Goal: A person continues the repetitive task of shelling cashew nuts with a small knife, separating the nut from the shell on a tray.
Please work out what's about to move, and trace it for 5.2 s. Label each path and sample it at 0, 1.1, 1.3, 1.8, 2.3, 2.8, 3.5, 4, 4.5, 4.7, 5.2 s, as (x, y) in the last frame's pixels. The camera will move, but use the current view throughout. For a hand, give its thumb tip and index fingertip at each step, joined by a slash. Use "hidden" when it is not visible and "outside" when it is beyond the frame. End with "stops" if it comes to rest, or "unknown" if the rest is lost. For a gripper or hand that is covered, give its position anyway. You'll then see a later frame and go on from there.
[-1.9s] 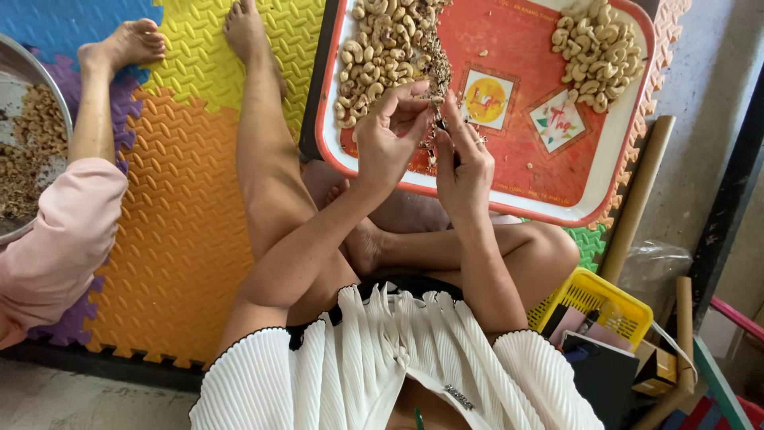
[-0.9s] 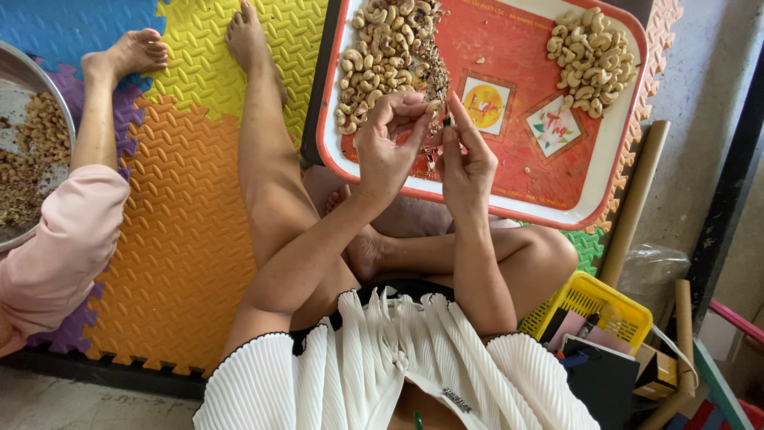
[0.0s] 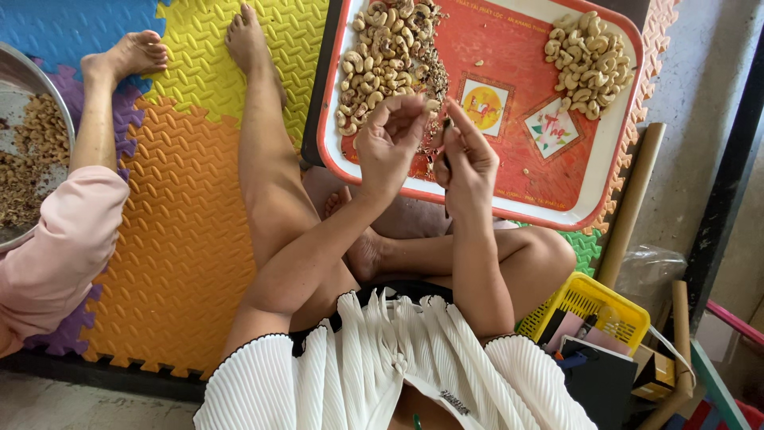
small black-handled knife: (448, 127) (458, 129) (448, 134) (436, 141) (434, 132) (434, 131) (428, 129) (433, 126) stops
left hand: (429, 114)/(423, 101) (430, 117)/(434, 93) (431, 120)/(430, 105) (412, 108)/(415, 96) (422, 116)/(426, 93) (421, 109)/(424, 94) (417, 115)/(416, 98) (417, 114)/(416, 98) (422, 115)/(419, 97) stops
right hand: (451, 133)/(452, 105) (461, 135)/(456, 106) (448, 145)/(446, 114) (435, 150)/(435, 122) (434, 141)/(445, 106) (436, 140)/(445, 103) (430, 136)/(433, 100) (431, 134)/(434, 101) (431, 135)/(436, 102) (436, 134)/(437, 102) (440, 138)/(435, 106)

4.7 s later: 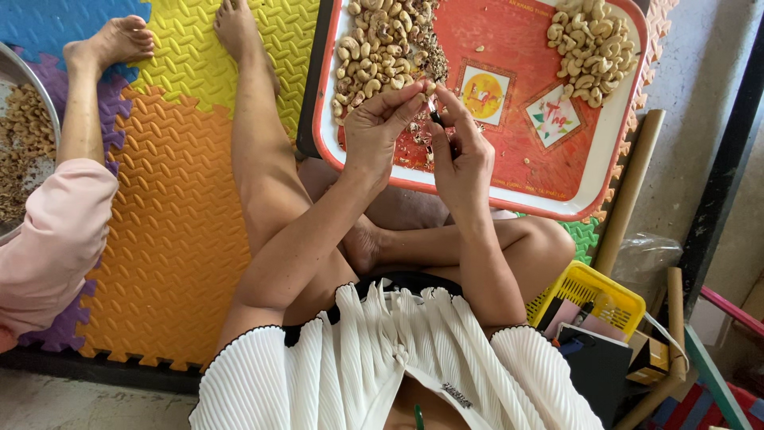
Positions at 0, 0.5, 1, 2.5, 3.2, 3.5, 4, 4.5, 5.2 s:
small black-handled knife: (436, 118) (439, 119) (443, 124) (654, 46) (591, 108) (540, 148) (513, 175) (459, 155) (448, 159)
cashew nut: hidden hidden hidden hidden hidden hidden hidden (433, 117) (440, 136)
left hand: (421, 104)/(419, 84) (426, 101)/(424, 87) (435, 103)/(428, 97) (412, 90)/(418, 77) (401, 48)/(403, 50) (417, 36)/(417, 14) (399, 58)/(403, 50) (423, 112)/(427, 104) (432, 131)/(436, 126)
right hand: (436, 125)/(437, 92) (440, 129)/(435, 95) (449, 130)/(440, 97) (647, 40)/(640, 39) (585, 114)/(578, 104) (536, 155)/(535, 133) (511, 180)/(507, 156) (460, 164)/(458, 133) (448, 165)/(452, 130)

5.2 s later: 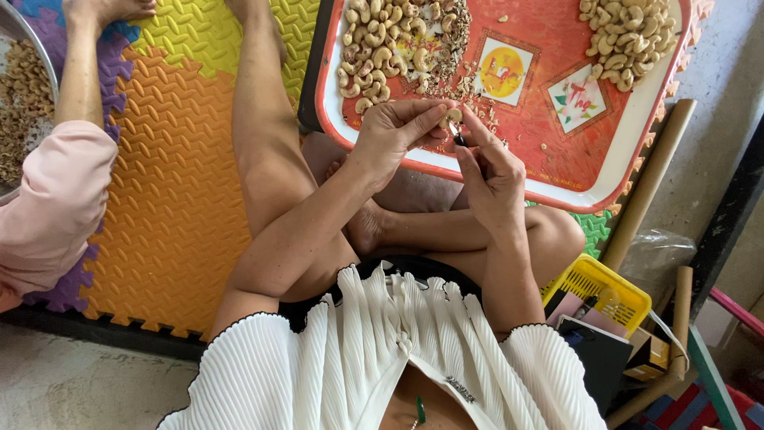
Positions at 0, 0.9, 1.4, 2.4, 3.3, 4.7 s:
small black-handled knife: (460, 141) (455, 132) (451, 123) (459, 128) (453, 129) (457, 116)
cashew nut: (452, 116) (445, 105) (447, 101) (444, 101) (439, 102) (440, 92)
left hand: (444, 110)/(449, 105) (440, 102)/(441, 100) (439, 103)/(439, 99) (431, 102)/(435, 86) (430, 102)/(432, 95) (429, 95)/(433, 91)
right hand: (458, 148)/(465, 110) (452, 135)/(456, 101) (455, 134)/(457, 100) (459, 138)/(458, 104) (453, 139)/(449, 100) (463, 127)/(450, 90)

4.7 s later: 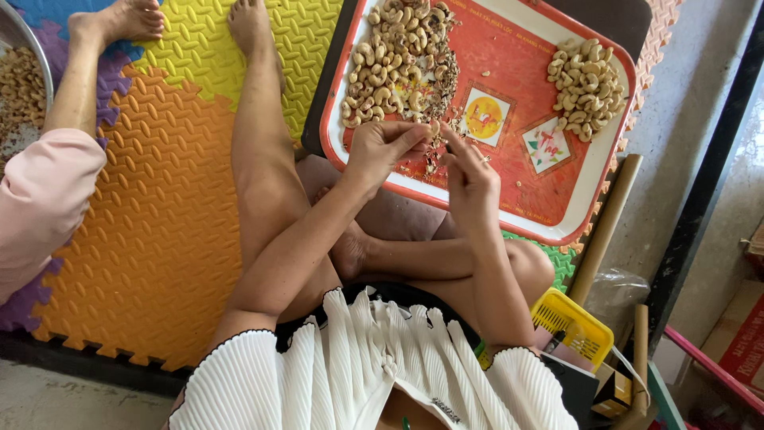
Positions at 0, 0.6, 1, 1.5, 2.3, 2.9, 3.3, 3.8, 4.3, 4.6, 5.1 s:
cashew nut: (433, 128) (430, 126) (426, 129) (427, 131) (429, 128) (429, 130) (428, 131) (429, 132) (434, 135) (425, 122) (417, 117)
left hand: (424, 130)/(427, 127) (427, 130)/(427, 123) (426, 131)/(423, 125) (431, 134)/(427, 131) (428, 135)/(424, 124) (432, 137)/(428, 128) (432, 136)/(427, 128) (435, 138)/(430, 133) (431, 142)/(431, 134) (424, 133)/(431, 109) (414, 121)/(419, 106)

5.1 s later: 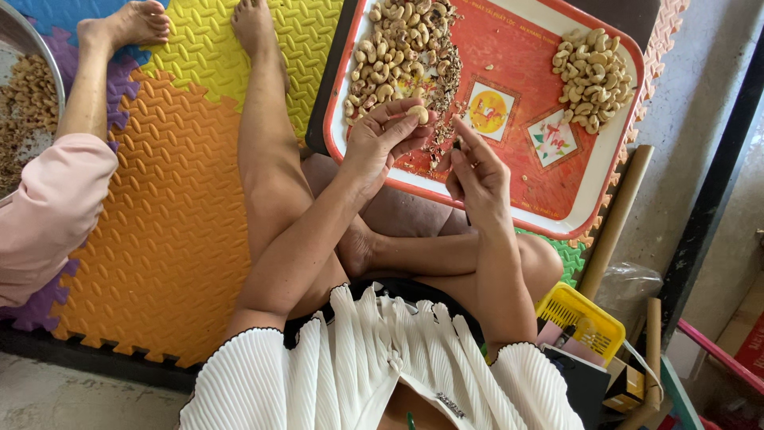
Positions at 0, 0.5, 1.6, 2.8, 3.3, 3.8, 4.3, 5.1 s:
small black-handled knife: (457, 148) (437, 155) (543, 189) (529, 203) (511, 165) (467, 156) (464, 156) (459, 154)
cashew nut: hidden hidden hidden hidden (464, 103) (455, 121) stops
left hand: (416, 118)/(421, 102) (420, 122)/(418, 115) outside (420, 65)/(412, 65) (460, 99)/(466, 84) (443, 125)/(450, 108) (448, 130)/(453, 110) (445, 130)/(451, 115)
right hand: (454, 155)/(455, 120) (438, 158)/(435, 123) (542, 185)/(542, 160) (517, 200)/(518, 197) (510, 175)/(517, 142) (467, 165)/(477, 127) (463, 165)/(470, 131) (459, 160)/(468, 122)

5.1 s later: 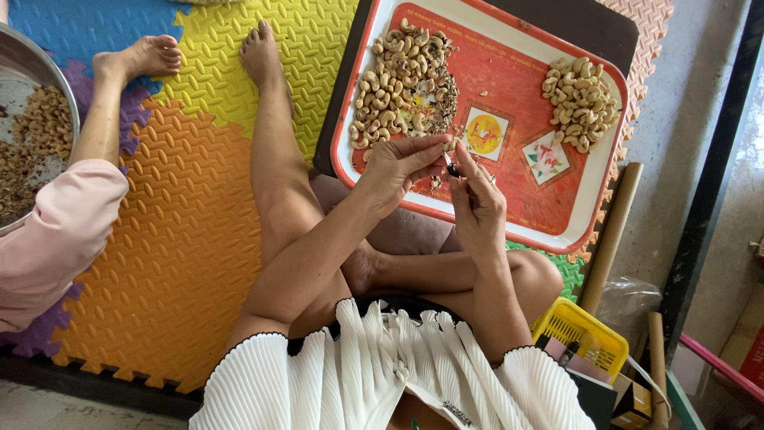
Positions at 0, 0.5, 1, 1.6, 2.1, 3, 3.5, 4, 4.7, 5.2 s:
small black-handled knife: (454, 171) (449, 171) (447, 168) (450, 160) (458, 154) (448, 163) (449, 160) (454, 159) (454, 157) hidden

